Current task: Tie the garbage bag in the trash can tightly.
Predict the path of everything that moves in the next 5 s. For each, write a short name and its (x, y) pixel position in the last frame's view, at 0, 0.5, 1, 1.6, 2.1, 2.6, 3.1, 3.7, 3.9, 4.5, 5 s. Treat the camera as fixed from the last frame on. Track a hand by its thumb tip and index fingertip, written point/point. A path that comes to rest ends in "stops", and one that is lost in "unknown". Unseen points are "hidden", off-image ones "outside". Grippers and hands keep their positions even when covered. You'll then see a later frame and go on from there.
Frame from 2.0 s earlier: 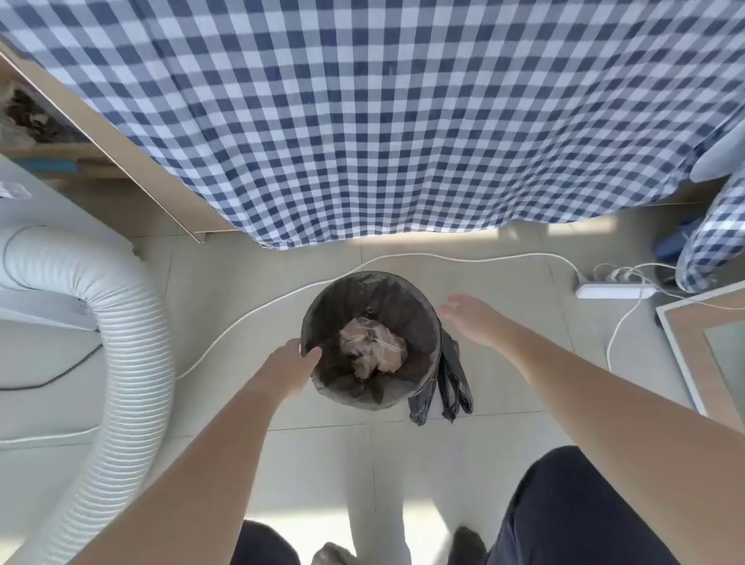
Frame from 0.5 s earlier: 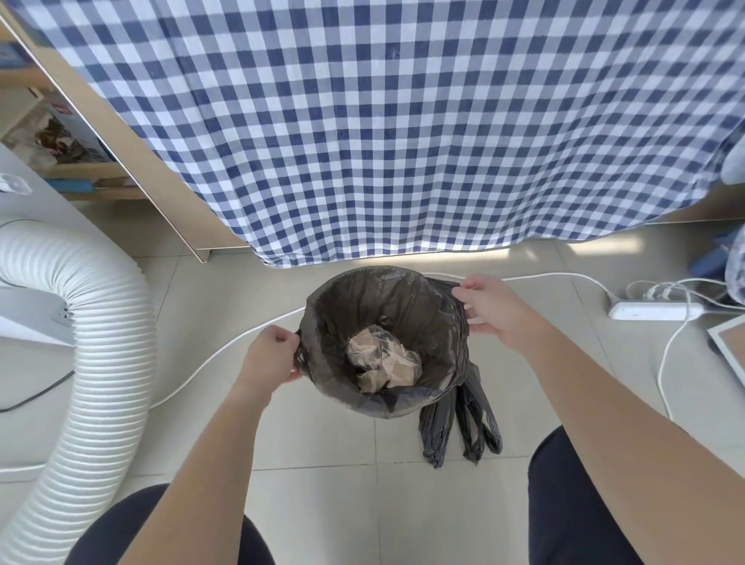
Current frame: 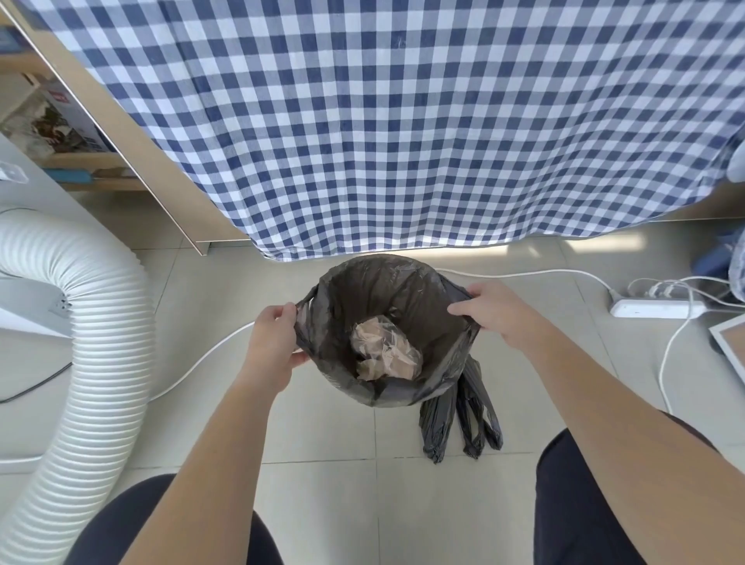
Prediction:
filled black garbage bag: (387, 332) (376, 324) (374, 331) (358, 324) (370, 350) (374, 348) (378, 350) (389, 350) (390, 352) (393, 355) (395, 357)
left hand: (294, 310)/(304, 315) (293, 288)/(294, 296) (281, 268)/(286, 289) (299, 240)/(297, 252) (291, 241)/(311, 230) (313, 274)/(324, 248) (338, 285)/(345, 239) (362, 282)/(372, 291) (367, 282)/(374, 295) (370, 293)/(374, 321) (383, 288)/(385, 308)
right hand: (448, 310)/(449, 310) (444, 260)/(438, 244) (472, 288)/(478, 301) (431, 242)/(425, 200) (420, 257)/(415, 233) (411, 268)/(403, 272) (412, 279)/(401, 289) (409, 290)/(408, 310) (399, 292)/(404, 300) (405, 274)/(392, 286) (408, 266)/(399, 284)

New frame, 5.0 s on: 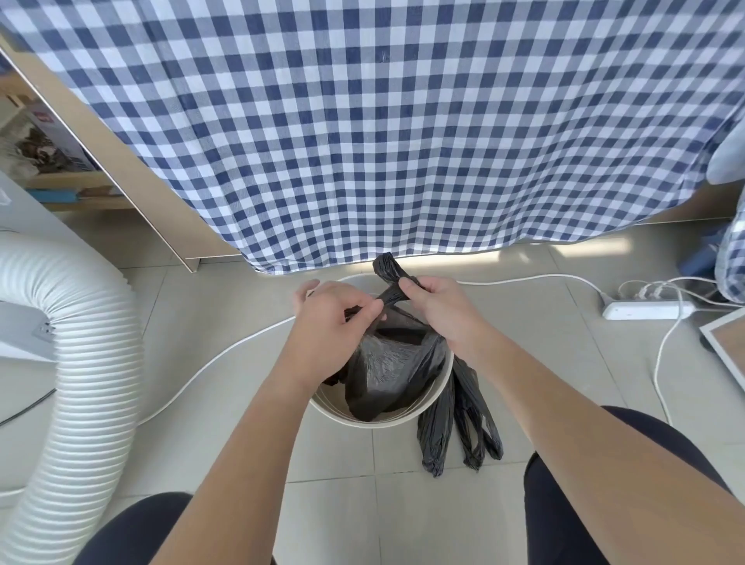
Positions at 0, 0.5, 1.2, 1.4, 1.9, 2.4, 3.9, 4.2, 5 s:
filled black garbage bag: (390, 368) (386, 365) (383, 370) (378, 367) (378, 369) (367, 362) (372, 344) (368, 361) (380, 325)
left hand: (375, 298)/(378, 318) (352, 296)/(367, 303) (378, 313)/(384, 336) (354, 313)/(347, 321) (357, 302)/(380, 318) (309, 306)/(320, 301) (283, 303)/(289, 308) (301, 315)/(299, 306) (311, 349)/(320, 321)
right hand: (400, 276)/(392, 294) (398, 300)/(386, 313) (397, 281)/(397, 293) (378, 295)/(399, 326) (396, 314)/(370, 291) (391, 307)/(380, 307) (463, 295)/(453, 301) (388, 313)/(390, 286) (390, 299)/(391, 296)

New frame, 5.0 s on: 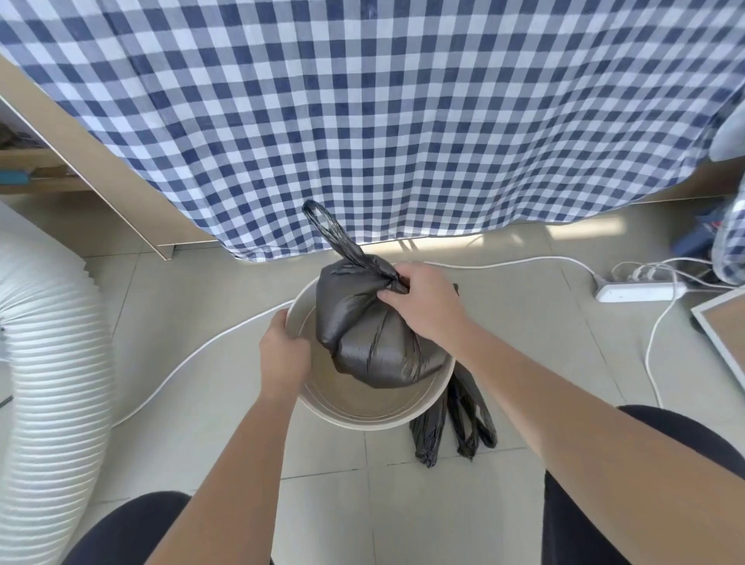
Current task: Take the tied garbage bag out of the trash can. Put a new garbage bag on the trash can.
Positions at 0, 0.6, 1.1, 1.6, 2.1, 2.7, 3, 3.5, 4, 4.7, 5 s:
filled black garbage bag: (372, 326) (568, 272) (599, 335) (584, 361) (574, 372) stops
empty black garbage bag: (454, 414) (454, 414) (454, 414) (454, 414) (454, 414) (441, 393) (452, 367) (466, 225) (415, 290) (342, 254) (353, 280)
white round trash can: (368, 350) (373, 343) (374, 338) (374, 338) (364, 338) (363, 334) (364, 334) (372, 344) (369, 354) stops
left hand: (297, 345)/(305, 315) (289, 352)/(299, 324) (287, 359)/(297, 336) (285, 361)/(294, 338) (281, 360)/(288, 337) (280, 359)/(288, 333) (281, 357)/(290, 332) (291, 361)/(300, 328) (296, 304)/(284, 278) (244, 275)/(245, 272) (291, 311)/(311, 278)
right hand: (382, 291)/(383, 287) (521, 244)/(521, 242) (559, 313)/(561, 314) (533, 363)/(551, 352) (480, 322)/(484, 312) (461, 378)/(457, 376) (472, 343)/(460, 345) (489, 203)/(465, 198) (432, 279)/(387, 288) (472, 254)/(433, 250) (478, 248)/(461, 229)

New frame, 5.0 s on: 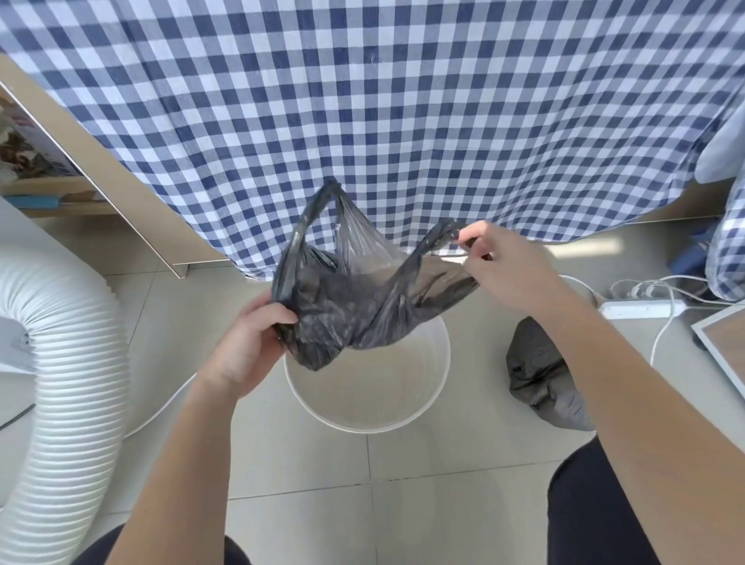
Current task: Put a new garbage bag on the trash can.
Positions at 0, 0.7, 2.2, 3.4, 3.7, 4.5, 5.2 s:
empty black garbage bag: (355, 291) (380, 314) (389, 336) (364, 364) (366, 351) (341, 364) (371, 349)
left hand: (298, 321)/(317, 291) (331, 330)/(322, 300) (373, 303)/(369, 297) (300, 310)/(314, 327) (279, 305)/(306, 320) (284, 299)/(323, 326) (309, 312)/(301, 316)
right hand: (471, 264)/(455, 247) (453, 248)/(435, 233) (451, 285)/(442, 292) (431, 313)/(429, 316) (416, 303)/(420, 312) (378, 319)/(375, 312) (427, 310)/(423, 317)

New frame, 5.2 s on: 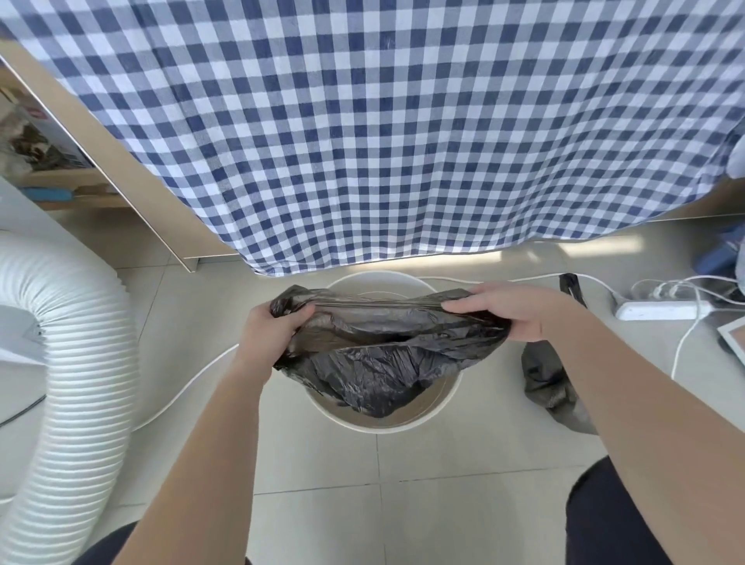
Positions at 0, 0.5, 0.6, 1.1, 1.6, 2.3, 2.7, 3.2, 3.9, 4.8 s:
empty black garbage bag: (384, 347) (376, 324) (375, 322) (376, 338) (381, 328) (391, 324) (391, 326) (390, 322) (401, 316) (384, 328)
white round trash can: (381, 353) (381, 353) (381, 353) (381, 353) (382, 342) (387, 332) (385, 332) (382, 325) (373, 319) (378, 319)
left hand: (320, 308)/(311, 312) (319, 274)/(313, 288) (319, 272)/(314, 287) (317, 319)/(309, 343) (303, 344)/(298, 347) (305, 345)/(308, 346) (308, 344)/(311, 349) (304, 352)/(309, 345) (321, 322)/(312, 334) (281, 343)/(285, 340)
right hand: (443, 307)/(438, 315) (425, 264)/(425, 269) (425, 263)/(424, 269) (433, 301)/(436, 316) (467, 313)/(469, 317) (477, 319)/(469, 323) (451, 344)/(453, 345) (462, 341)/(455, 339) (448, 343)/(442, 334) (458, 344)/(449, 343)

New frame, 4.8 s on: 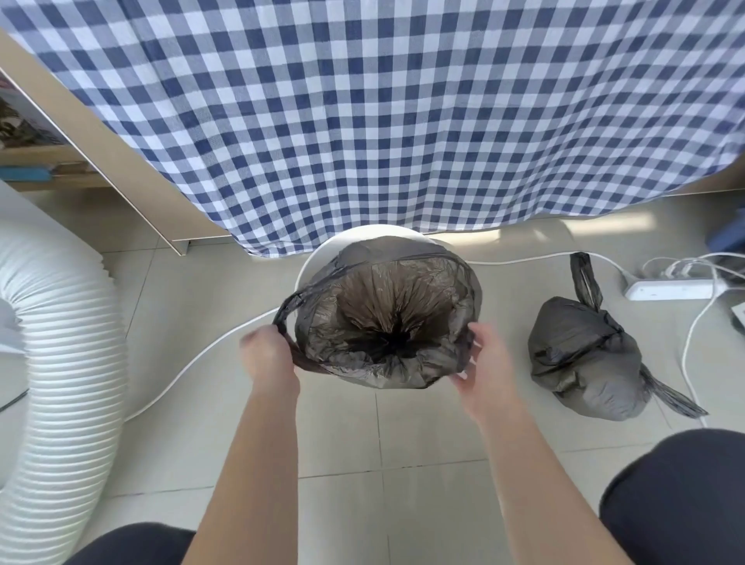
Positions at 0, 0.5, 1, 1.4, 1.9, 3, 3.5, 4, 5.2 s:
empty black garbage bag: (385, 312) (382, 312) (380, 351) (382, 356) (388, 357) (385, 344) (382, 309) (385, 310) (366, 305)
white round trash can: (378, 303) (380, 304) (377, 349) (381, 358) (381, 358) (384, 351) (379, 317) (380, 315) (359, 308)
left hand: (275, 329)/(279, 326) (311, 257)/(308, 271) (285, 317)/(297, 313) (290, 324)/(305, 300) (336, 282)/(333, 284) (296, 320)/(309, 337) (282, 334)/(297, 327) (310, 334)/(325, 341) (288, 357)/(296, 354)
right hand: (465, 329)/(455, 328) (461, 258)/(456, 262) (435, 263)/(433, 266) (420, 272)/(422, 276) (420, 279)/(415, 276) (465, 302)/(455, 324) (467, 329)/(457, 330) (471, 318)/(450, 319) (425, 343)/(408, 340)

